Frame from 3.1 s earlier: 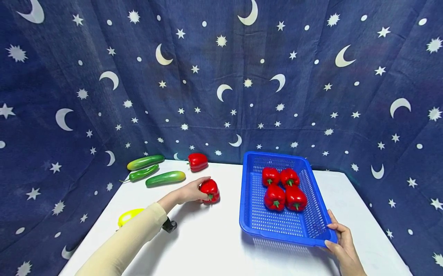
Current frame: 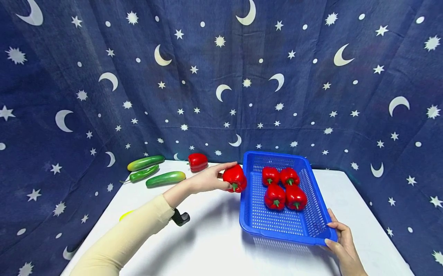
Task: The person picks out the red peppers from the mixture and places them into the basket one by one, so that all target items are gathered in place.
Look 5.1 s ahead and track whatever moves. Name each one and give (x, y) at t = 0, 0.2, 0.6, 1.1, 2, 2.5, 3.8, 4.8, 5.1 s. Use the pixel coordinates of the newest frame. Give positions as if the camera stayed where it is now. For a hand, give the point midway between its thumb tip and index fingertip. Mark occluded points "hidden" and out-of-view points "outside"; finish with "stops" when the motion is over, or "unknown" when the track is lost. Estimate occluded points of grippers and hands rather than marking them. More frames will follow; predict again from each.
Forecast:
red bell pepper: (235, 179) (240, 180) (255, 188) (278, 198) (298, 217) (301, 219) (304, 225) (302, 226) (293, 223)
left hand: (235, 176) (241, 177) (257, 185) (278, 195) (300, 214) (304, 217) (303, 222) (302, 219) (298, 212)

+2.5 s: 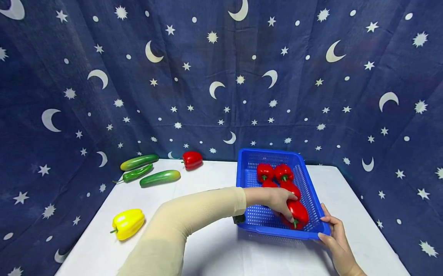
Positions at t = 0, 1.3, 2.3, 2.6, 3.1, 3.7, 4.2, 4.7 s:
left hand: (298, 212) (297, 217) (296, 214) (293, 208) (291, 217) (291, 207) (277, 168) (239, 150)

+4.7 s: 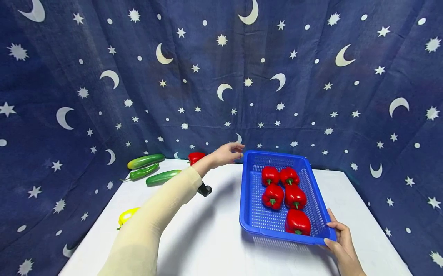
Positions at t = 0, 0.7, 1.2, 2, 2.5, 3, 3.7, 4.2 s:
red bell pepper: (197, 159) (197, 159) (197, 159) (201, 161) (201, 161) (201, 162) (206, 173) (210, 184)
left hand: (245, 152) (212, 149) (201, 152) (199, 159) (199, 159) (198, 160) (206, 171) (210, 184)

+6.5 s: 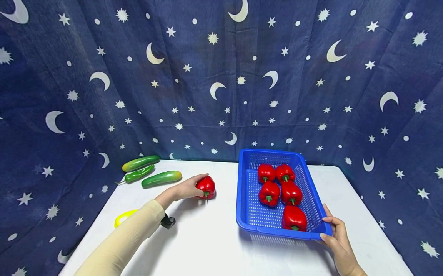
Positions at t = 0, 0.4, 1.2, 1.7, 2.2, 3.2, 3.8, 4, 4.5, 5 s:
red bell pepper: (205, 187) (205, 187) (205, 187) (204, 186) (209, 175) (232, 171) (247, 179) (251, 183) (262, 193) (268, 207)
left hand: (207, 187) (207, 186) (207, 186) (206, 185) (209, 173) (233, 169) (249, 178) (254, 181) (264, 191) (271, 206)

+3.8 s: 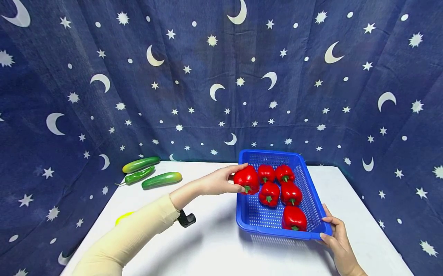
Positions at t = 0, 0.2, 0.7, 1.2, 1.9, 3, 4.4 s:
red bell pepper: (246, 179) (251, 183) (262, 193) (268, 207) (271, 214) stops
left hand: (248, 178) (254, 181) (263, 191) (271, 206) (274, 214) (273, 215) (277, 198)

